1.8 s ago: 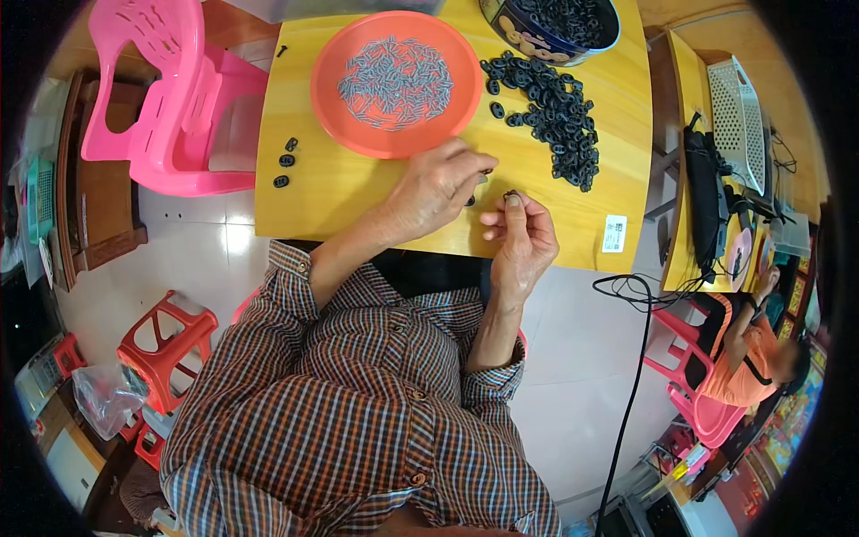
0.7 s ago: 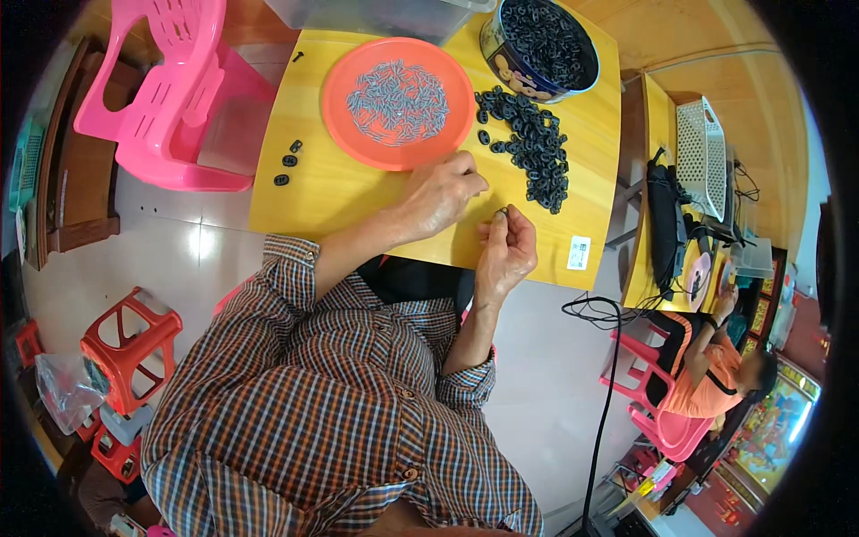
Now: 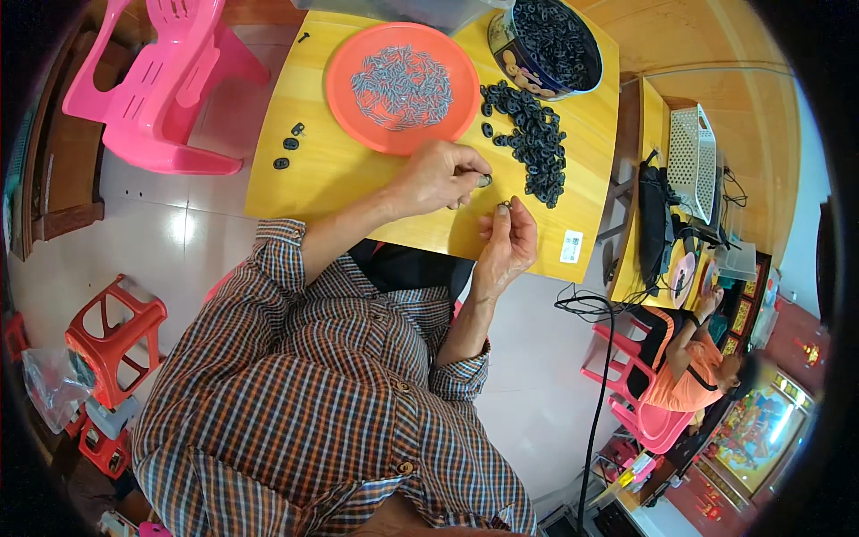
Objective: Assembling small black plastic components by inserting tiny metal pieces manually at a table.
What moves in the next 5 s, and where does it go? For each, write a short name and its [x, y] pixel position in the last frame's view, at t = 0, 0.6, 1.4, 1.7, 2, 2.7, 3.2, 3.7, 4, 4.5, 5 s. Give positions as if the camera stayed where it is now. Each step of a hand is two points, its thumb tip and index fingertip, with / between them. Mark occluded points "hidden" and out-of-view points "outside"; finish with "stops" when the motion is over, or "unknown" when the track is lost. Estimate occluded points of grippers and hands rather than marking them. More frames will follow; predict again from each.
small black plastic insert: [506, 204] [496, 205] [529, 208] [516, 212] [505, 210] [494, 215] [494, 215] [491, 215] stops
tiny metal pin: hidden hidden [455, 209] [458, 212] [460, 215] [474, 201] [488, 209] stops
left hand: [474, 182]/[482, 179] [471, 226]/[475, 220] [448, 194]/[448, 188] [450, 216]/[451, 209] [451, 214]/[452, 205] [469, 199]/[475, 194] [479, 205]/[488, 194] [478, 207]/[486, 196] [477, 206]/[484, 196] [478, 209]/[486, 199] [478, 214]/[487, 204]
right hand: [505, 210]/[510, 201] [488, 217]/[504, 209] [530, 213]/[534, 208] [517, 219]/[522, 212] [507, 217]/[511, 209] [498, 220]/[500, 212] [497, 223]/[502, 213] [495, 223]/[499, 214] [494, 224]/[499, 214] [494, 224]/[500, 217] [488, 227]/[492, 223]

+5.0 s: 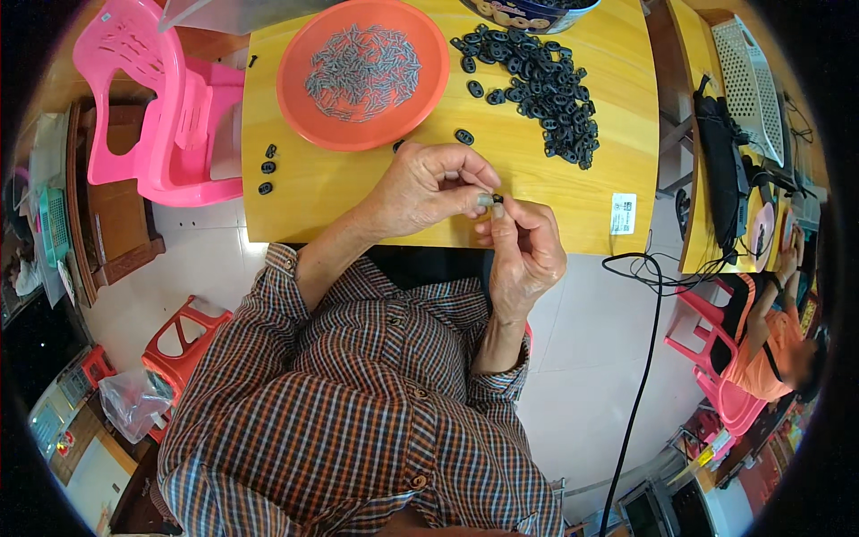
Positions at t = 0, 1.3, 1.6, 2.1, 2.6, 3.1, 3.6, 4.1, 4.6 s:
small black plastic insert: [497, 199] [504, 194] [500, 196] [505, 192] [514, 191] stops
black oval plastic shell: [463, 136] [463, 136] [463, 136] [463, 136] [476, 150] [489, 164] [493, 174] [497, 178] [498, 180]
tiny metal pin: [490, 197] [499, 193] [495, 194] [500, 188] [508, 187] [510, 187] [508, 188] [508, 190] hidden
left hand: [483, 196]/[492, 182] [488, 186]/[493, 189] [486, 189]/[488, 196] [473, 175]/[481, 171] [456, 155]/[469, 135] [480, 170]/[493, 154] [486, 184]/[500, 162] [489, 189]/[502, 165] [491, 193]/[505, 169]
right hand: [500, 210]/[504, 204] [514, 202]/[505, 208] [504, 206]/[501, 214] [513, 201]/[505, 204] [522, 199]/[514, 203] stops

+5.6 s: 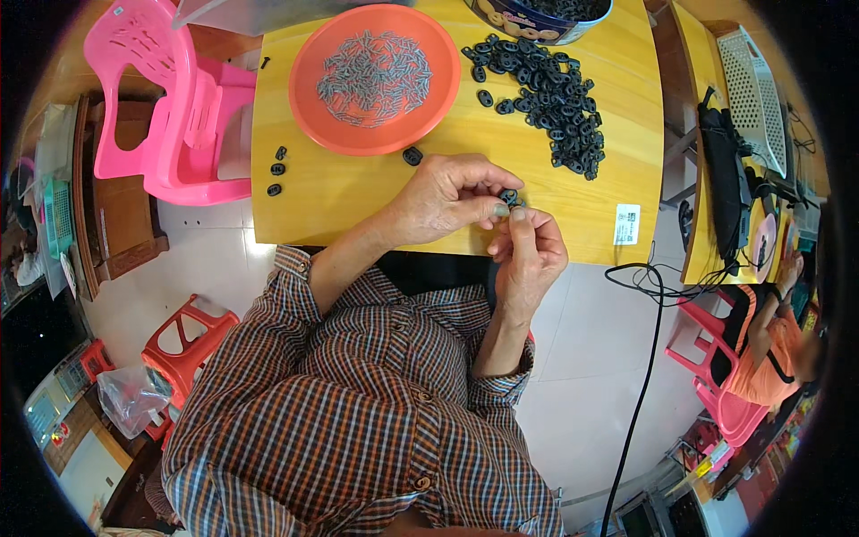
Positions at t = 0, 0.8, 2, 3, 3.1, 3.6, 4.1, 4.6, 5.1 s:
black oval plastic shell: [507, 196] [501, 201] [492, 198] [492, 187] [490, 186] [492, 188] [493, 195] [493, 199] [491, 204]
left hand: [500, 208]/[517, 185] [491, 209]/[509, 193] [484, 210]/[500, 190] [484, 198]/[501, 178] [483, 199]/[501, 178] [482, 201]/[500, 180] [484, 205]/[502, 185] [485, 209]/[504, 190] [480, 211]/[501, 196]
right hand: [523, 211]/[516, 215] [513, 214]/[508, 217] [510, 207]/[505, 211] [510, 215]/[517, 204] [513, 216]/[517, 204] [513, 214]/[518, 201] [509, 214]/[516, 204] stops

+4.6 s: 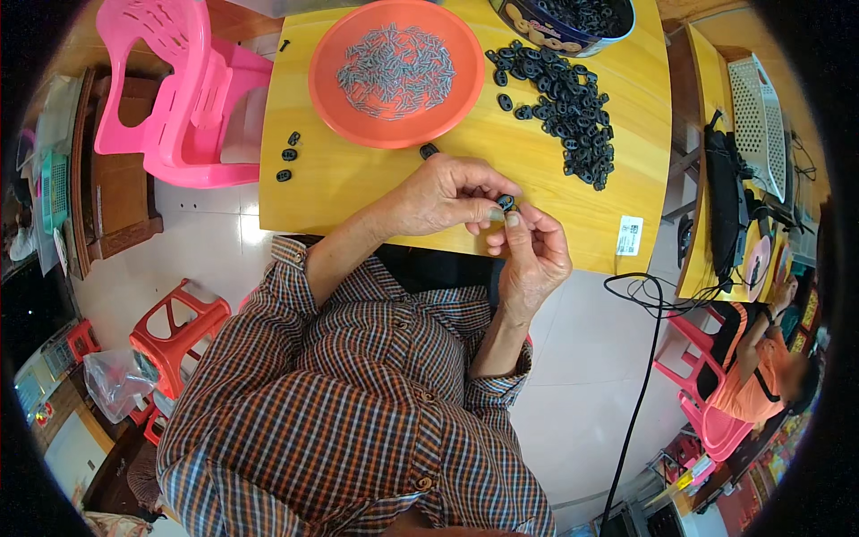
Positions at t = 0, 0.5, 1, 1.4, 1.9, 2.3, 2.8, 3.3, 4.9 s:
black oval plastic shell: [505, 201] [502, 206] [503, 206] [502, 206] [495, 211] [494, 220] [495, 210] hidden [460, 185]
black oval plastic part: [428, 150] [428, 150] [428, 150] [428, 150] [428, 150] [428, 150] [428, 150] [428, 150] [449, 166]
left hand: [496, 211]/[515, 193] [491, 213]/[512, 200] [493, 214]/[515, 201] [493, 215]/[514, 199] [484, 217]/[507, 204] [486, 226]/[505, 215] [486, 220]/[500, 203] [462, 199]/[474, 178] [453, 179]/[451, 160]
right hand: [516, 217]/[524, 205] [514, 219]/[519, 211] [514, 219]/[521, 212] [514, 219]/[521, 213] [507, 220]/[515, 214] [505, 226]/[513, 225] [519, 215]/[515, 210] [506, 207]/[509, 204] [497, 198]/[505, 194]

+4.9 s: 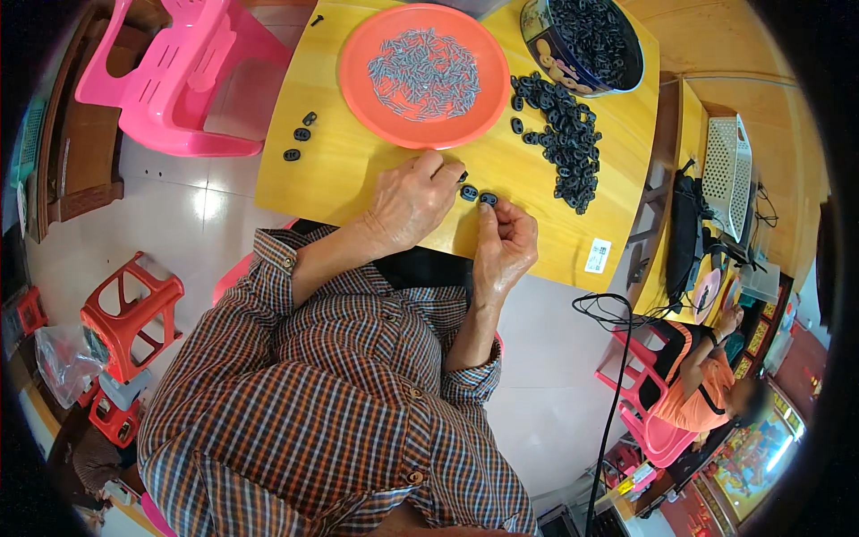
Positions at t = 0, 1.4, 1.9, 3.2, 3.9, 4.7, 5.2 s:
small black plastic insert: hidden hidden hidden [512, 201] [488, 201] [483, 193] [482, 193]
left hand: [453, 187]/[456, 168] [456, 186]/[459, 170] [454, 185]/[460, 171] [470, 188]/[485, 176] [480, 199]/[482, 196] [456, 160]/[450, 117] [459, 159]/[455, 119]
right hand: [488, 209]/[496, 207] [509, 209]/[497, 211] [521, 181]/[526, 172] [522, 205]/[512, 203] [491, 210]/[487, 210] [489, 203]/[486, 205] [486, 202]/[485, 204]

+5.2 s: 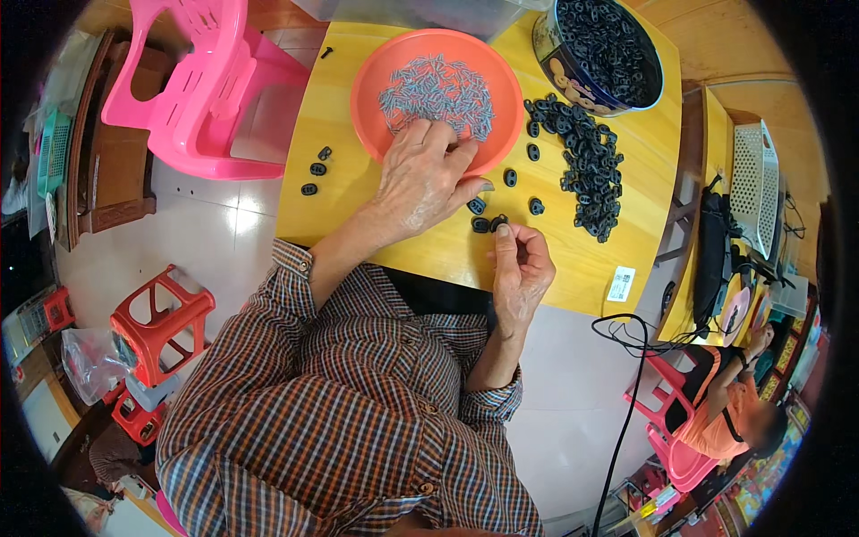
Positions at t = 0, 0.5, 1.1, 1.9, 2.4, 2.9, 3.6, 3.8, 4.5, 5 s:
small black plastic insert: [501, 220] [502, 220] [501, 218] [503, 216] [521, 222] [524, 230] [520, 229] [518, 228] stops
left hand: [476, 187]/[471, 146] [474, 186]/[468, 142] [475, 179]/[469, 154] [470, 167]/[466, 163] [489, 185]/[491, 182] [507, 218]/[515, 208] [504, 216]/[513, 210] [503, 216]/[513, 210] [502, 223]/[508, 217] [499, 223]/[510, 217]
right hand: [504, 230]/[504, 231] [504, 229]/[503, 231] [505, 227]/[504, 231] [504, 227]/[504, 230] [527, 229]/[519, 229] [532, 237]/[522, 235] [525, 237]/[519, 235] [524, 238]/[517, 235] [516, 242]/[511, 245] [517, 239]/[512, 242]

